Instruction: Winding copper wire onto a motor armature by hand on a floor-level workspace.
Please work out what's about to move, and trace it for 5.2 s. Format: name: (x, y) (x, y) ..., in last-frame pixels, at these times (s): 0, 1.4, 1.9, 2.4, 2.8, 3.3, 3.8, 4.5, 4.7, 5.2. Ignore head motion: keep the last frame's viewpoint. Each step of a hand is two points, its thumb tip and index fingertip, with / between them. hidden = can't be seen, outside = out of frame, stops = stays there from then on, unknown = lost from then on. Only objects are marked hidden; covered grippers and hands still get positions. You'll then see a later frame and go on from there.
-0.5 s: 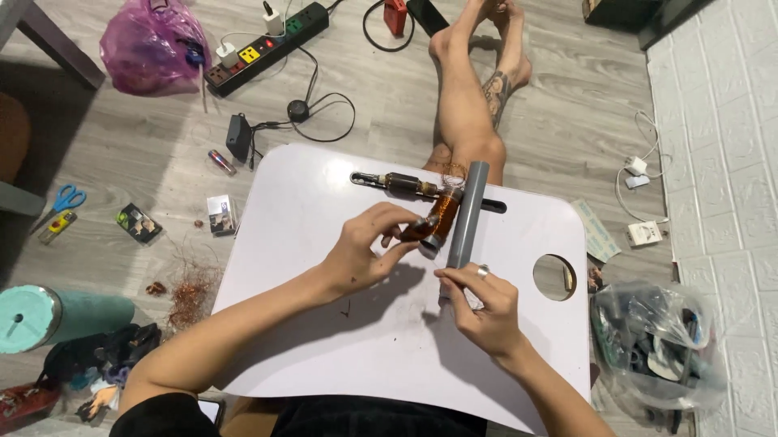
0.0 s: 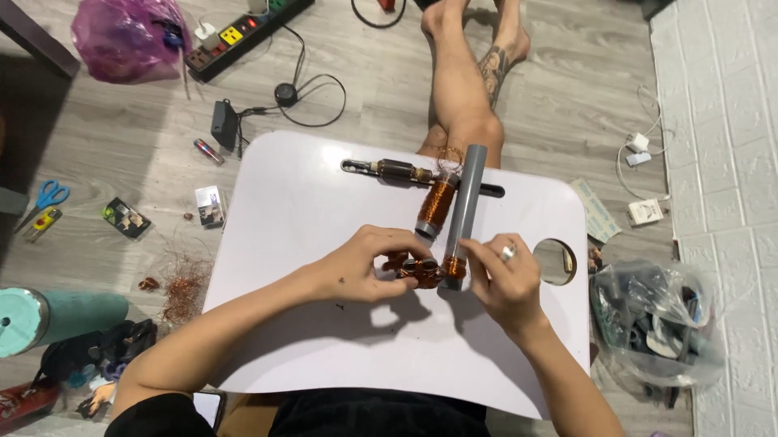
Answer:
copper-wound star-shaped armature: (413, 268) (398, 268) (413, 248) (418, 249) (419, 245) (417, 248) (425, 266) (406, 235) (421, 268) (407, 238)
thin loose copper wire strand: (457, 248) hidden (471, 251) (476, 259) hidden hidden hidden (432, 265) (459, 253) (424, 268)
left hand: (414, 280)/(430, 261) (394, 259)/(406, 239) (407, 264)/(413, 240) (415, 261)/(415, 234) (410, 263)/(414, 235) (410, 270)/(414, 245) (410, 286)/(418, 265) (411, 246)/(415, 224) (418, 277)/(435, 256) (406, 256)/(410, 225)
right hand: (469, 243)/(461, 244) (429, 261)/(426, 267) (434, 263)/(432, 277) (418, 268)/(420, 286) (424, 279)/(416, 276) (411, 292)/(452, 225) (428, 283)/(423, 262) (440, 269)/(436, 268) (455, 257)/(452, 261) (426, 278)/(423, 279)

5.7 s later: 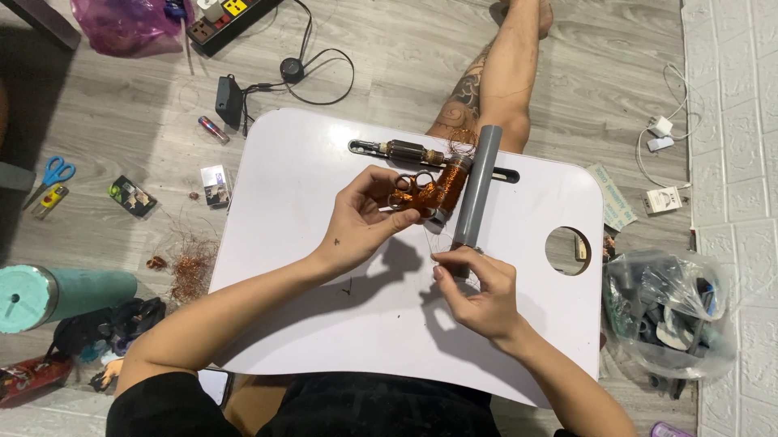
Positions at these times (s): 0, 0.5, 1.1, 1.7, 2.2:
copper-wound star-shaped armature: (416, 195) (396, 184) (340, 138) (338, 129) (298, 56)
thin loose copper wire strand: (430, 248) (483, 236) (506, 233) (527, 212) (523, 208)
left hand: (420, 213)/(407, 183) (401, 200)/(383, 172) (351, 153)/(327, 132) (347, 150)/(324, 120) (302, 80)/(284, 37)
right hand: (436, 264)/(431, 259) (495, 230)/(507, 189) (586, 196)/(607, 168) (725, 230)/(714, 220) (616, 248)/(611, 203)

